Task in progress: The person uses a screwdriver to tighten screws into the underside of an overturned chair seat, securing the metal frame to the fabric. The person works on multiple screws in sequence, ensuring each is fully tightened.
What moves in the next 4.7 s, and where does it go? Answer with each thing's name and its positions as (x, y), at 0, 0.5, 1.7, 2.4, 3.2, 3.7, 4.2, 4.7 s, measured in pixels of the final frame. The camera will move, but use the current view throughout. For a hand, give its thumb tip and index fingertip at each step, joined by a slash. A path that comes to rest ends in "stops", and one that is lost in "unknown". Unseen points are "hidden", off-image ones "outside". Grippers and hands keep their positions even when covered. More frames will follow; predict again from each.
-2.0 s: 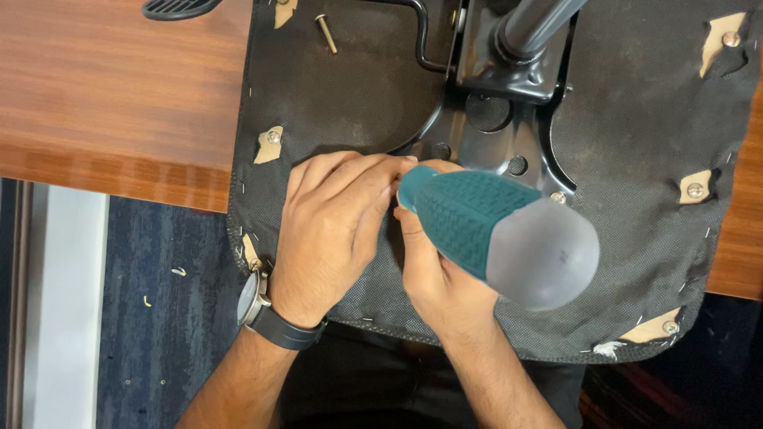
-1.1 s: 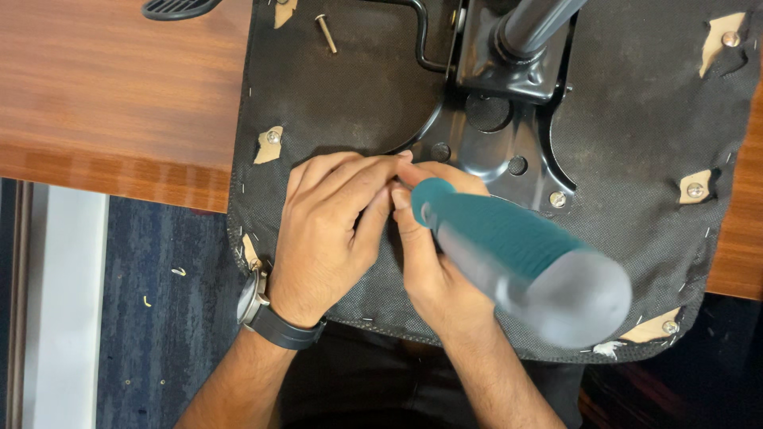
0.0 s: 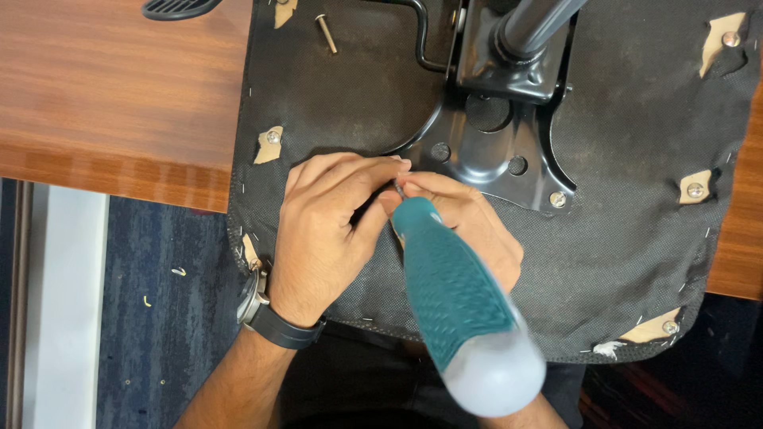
teal and grey screwdriver: (455, 288) (538, 222) (514, 258) (493, 264) (483, 241) (535, 243) (507, 249) (527, 225)
right hand: (387, 210)/(397, 202) (411, 192)/(415, 175) (406, 204)/(416, 193) (394, 206)/(414, 190) (399, 203)/(405, 183) (424, 200)/(429, 182) (399, 194)/(409, 177) (413, 189)/(413, 181)

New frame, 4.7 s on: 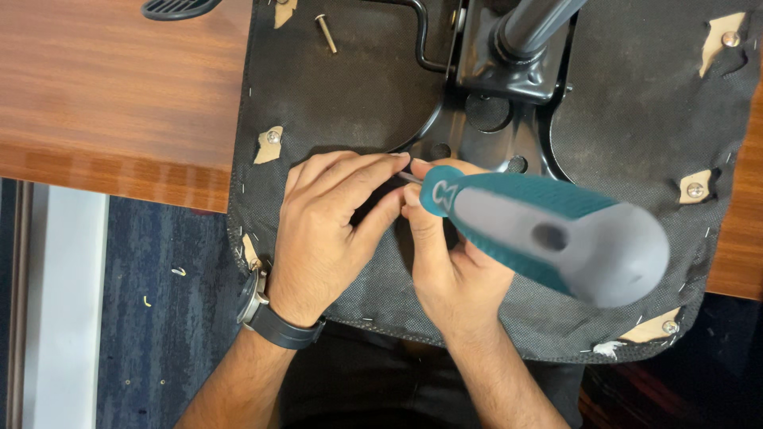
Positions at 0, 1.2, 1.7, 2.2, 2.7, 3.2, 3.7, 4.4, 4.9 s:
teal and grey screwdriver: (527, 226) (505, 251) (482, 248) (465, 268) (502, 238) (559, 191) (533, 238) (479, 283) (494, 275)
left hand: (403, 195)/(399, 162) (392, 188)/(397, 162) (388, 186)/(394, 165) (390, 192)/(399, 168) (388, 185)/(397, 162) stops
right hand: (413, 191)/(412, 183) (403, 207)/(407, 182) (395, 201)/(397, 181) (373, 207)/(397, 191) (394, 197)/(407, 190) (424, 189)/(420, 178) (409, 198)/(408, 187) (388, 203)/(415, 195) (402, 207)/(433, 190)

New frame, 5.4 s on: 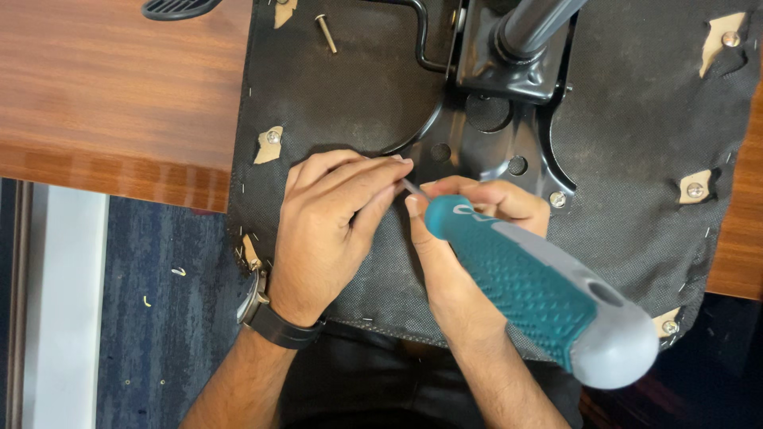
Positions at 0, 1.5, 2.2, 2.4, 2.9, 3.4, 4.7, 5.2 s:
teal and grey screwdriver: (522, 276) (554, 265) (538, 317) (530, 305) (520, 283) (517, 296) (486, 293) (546, 240)
right hand: (415, 211)/(468, 195) (435, 212)/(477, 191) (433, 223)/(480, 202) (421, 223)/(471, 191) (421, 212)/(454, 184) (415, 220)/(454, 180) (390, 213)/(429, 164) (427, 202)/(458, 170)

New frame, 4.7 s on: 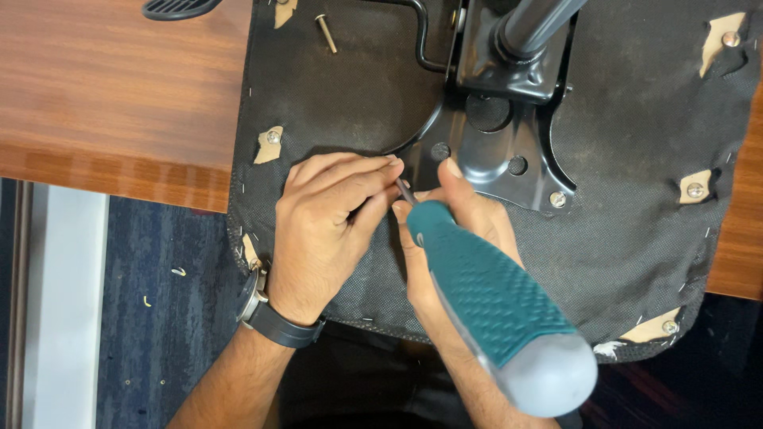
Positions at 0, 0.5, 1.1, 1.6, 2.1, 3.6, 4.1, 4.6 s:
teal and grey screwdriver: (486, 293) (548, 240) (510, 248) (521, 261) (494, 260) (494, 297) (501, 262) (486, 286)
right hand: (390, 212)/(430, 163) (428, 201)/(460, 169) (413, 202)/(420, 180) (412, 199)/(434, 184) (408, 202)/(416, 174) (397, 204)/(418, 197) (404, 209)/(399, 177) (389, 211)/(416, 198)

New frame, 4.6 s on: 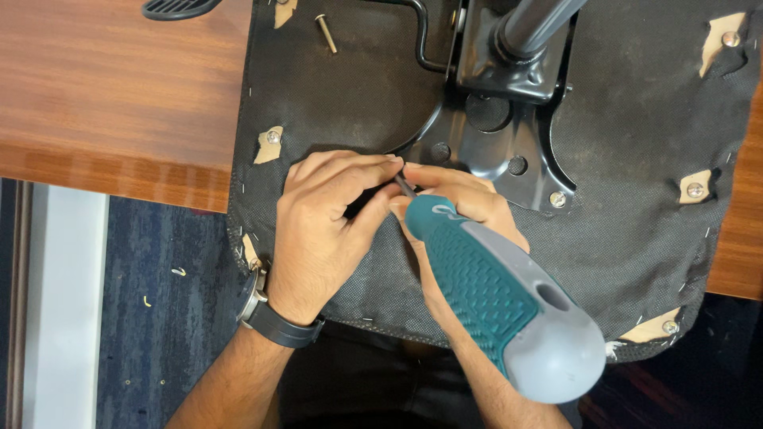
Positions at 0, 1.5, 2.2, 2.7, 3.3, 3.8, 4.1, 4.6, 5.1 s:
teal and grey screwdriver: (489, 284) (486, 272) (475, 274) (488, 277) (571, 211) (539, 244) (521, 250) (547, 230) (538, 263)
right hand: (391, 209)/(419, 196) (408, 217)/(438, 186) (387, 221)/(400, 199) (397, 208)/(414, 186) (434, 195)/(433, 178) (414, 196)/(428, 178) (411, 198)/(423, 181) (430, 199)/(432, 179) (418, 200)/(439, 187)

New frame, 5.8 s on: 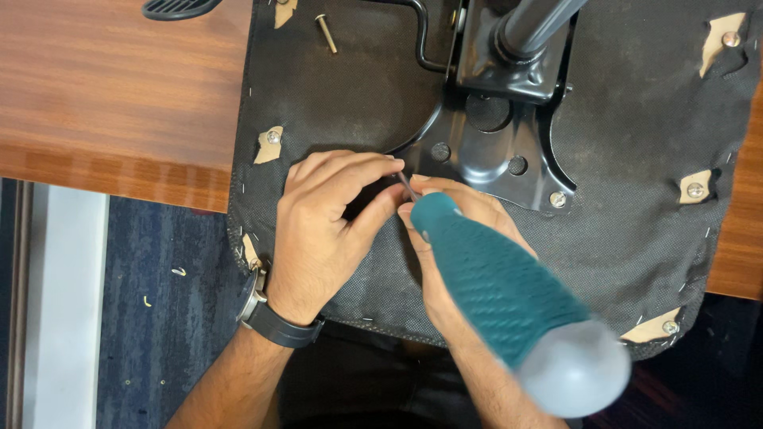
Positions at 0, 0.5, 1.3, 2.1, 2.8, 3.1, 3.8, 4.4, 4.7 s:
teal and grey screwdriver: (503, 288) (508, 282) (485, 273) (470, 282) (461, 304) (466, 295) (489, 278) (528, 234) (499, 274)
left hand: (400, 191)/(395, 164) (404, 194)/(397, 169) (401, 191)/(397, 166) (400, 191)/(396, 169) (391, 188)/(392, 169) (397, 193)/(395, 162) (390, 184)/(391, 166) stops
right hand: (404, 211)/(416, 205) (405, 213)/(418, 200) (401, 212)/(407, 188) (385, 219)/(392, 194) (378, 210)/(403, 204) (386, 212)/(397, 200) (382, 199)/(379, 189) (413, 194)/(409, 177) (392, 198)/(403, 188)

